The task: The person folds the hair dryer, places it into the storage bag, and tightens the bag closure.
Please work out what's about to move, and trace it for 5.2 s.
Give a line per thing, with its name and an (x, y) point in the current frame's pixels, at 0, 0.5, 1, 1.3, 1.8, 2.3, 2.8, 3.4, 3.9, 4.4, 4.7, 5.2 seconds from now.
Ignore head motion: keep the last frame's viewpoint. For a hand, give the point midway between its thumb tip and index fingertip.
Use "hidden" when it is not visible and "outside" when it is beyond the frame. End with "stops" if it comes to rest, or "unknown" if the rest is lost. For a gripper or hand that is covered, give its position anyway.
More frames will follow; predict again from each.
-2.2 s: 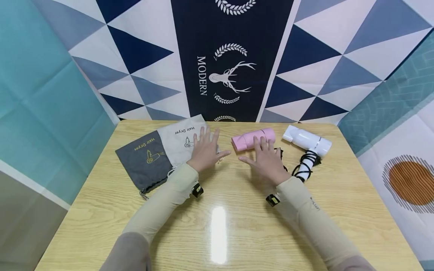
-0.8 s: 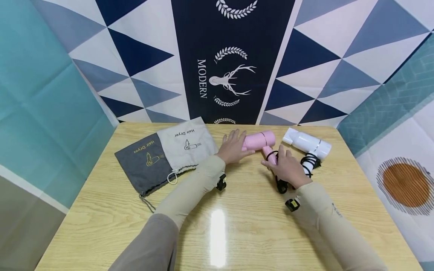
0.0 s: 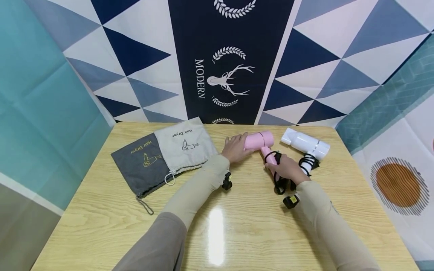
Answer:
pink hair dryer with black cord: (259, 142) (259, 142) (258, 142) (257, 141) (253, 140) (245, 139) (234, 140) (229, 142) (228, 144) (224, 152) (221, 154) (219, 158)
left hand: (258, 141) (257, 142) (256, 142) (255, 142) (252, 142) (242, 141) (232, 144) (226, 146) (227, 146) (227, 139) (230, 139) (232, 143)
right hand: (279, 165) (277, 168) (277, 169) (278, 168) (276, 166) (268, 167) (257, 165) (253, 166) (253, 168) (253, 171) (251, 173) (251, 174)

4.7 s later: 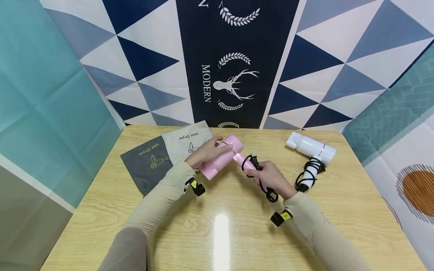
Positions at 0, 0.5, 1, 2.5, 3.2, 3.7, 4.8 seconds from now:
pink hair dryer with black cord: (226, 156) (224, 159) (223, 160) (227, 164) (234, 165) stops

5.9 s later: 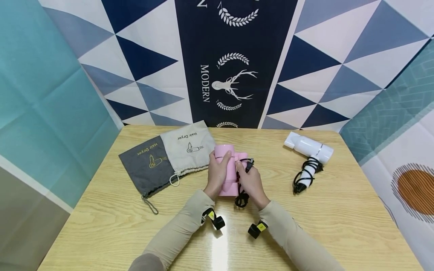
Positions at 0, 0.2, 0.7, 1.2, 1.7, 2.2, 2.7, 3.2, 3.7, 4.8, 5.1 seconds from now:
pink hair dryer with black cord: (230, 170) (229, 170) (230, 171) (229, 168) (227, 166) (228, 165) (231, 165) (232, 163) (237, 161) (242, 165) (242, 166)
left hand: (230, 150) (230, 150) (231, 152) (229, 149) (225, 147) (225, 148) (227, 150) (226, 149) (221, 151) (208, 166) (207, 166)
right hand: (246, 168) (246, 168) (244, 170) (243, 166) (246, 164) (247, 162) (249, 161) (251, 160) (257, 158) (262, 163) (262, 165)

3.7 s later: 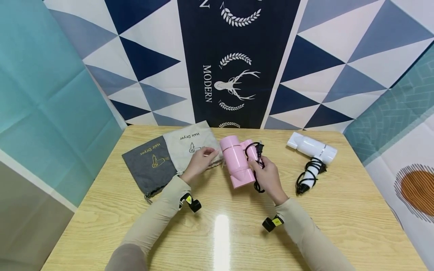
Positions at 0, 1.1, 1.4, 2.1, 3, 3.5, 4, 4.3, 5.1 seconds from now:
pink hair dryer with black cord: (239, 161) (244, 166) (244, 166) (244, 168) (235, 174) (234, 177) stops
light gray drawstring bag: (191, 148) (193, 147) (193, 148) (193, 146) (199, 147) (204, 149) (207, 151) stops
left hand: (223, 151) (210, 166) (210, 166) (212, 164) (222, 153) (232, 150) (235, 157) (240, 157) (245, 153)
right hand: (260, 158) (264, 164) (264, 165) (262, 166) (254, 172) (252, 173) (250, 174) (250, 175) (247, 172)

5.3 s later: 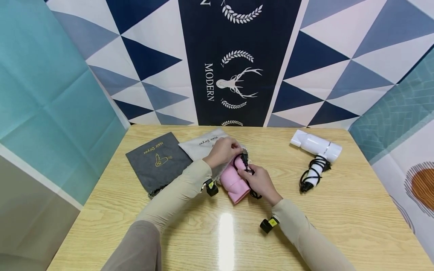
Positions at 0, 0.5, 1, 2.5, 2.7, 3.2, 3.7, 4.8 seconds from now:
pink hair dryer with black cord: (235, 178) (235, 178) (236, 179) (232, 172) (231, 171) (233, 170) (235, 170) (230, 175)
light gray drawstring bag: (212, 151) (215, 151) (216, 150) (217, 149) (218, 150) (221, 152) stops
left hand: (249, 150) (243, 159) (233, 166) (237, 163) (239, 163) (242, 170) (240, 167) (237, 169)
right hand: (249, 172) (252, 169) (257, 178) (249, 170) (246, 168) (240, 158) (238, 168) (256, 168)

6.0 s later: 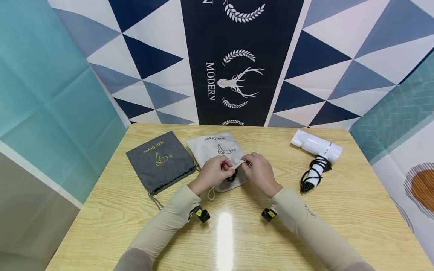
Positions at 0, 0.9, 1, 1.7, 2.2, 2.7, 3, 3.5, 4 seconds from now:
left hand: (239, 170) (227, 169) (225, 169) (215, 179) (218, 182) (214, 183) (208, 187) (205, 185) (202, 180)
right hand: (250, 162) (260, 160) (262, 160) (265, 164) (261, 165) (260, 171) (261, 175) (266, 178) (270, 174)

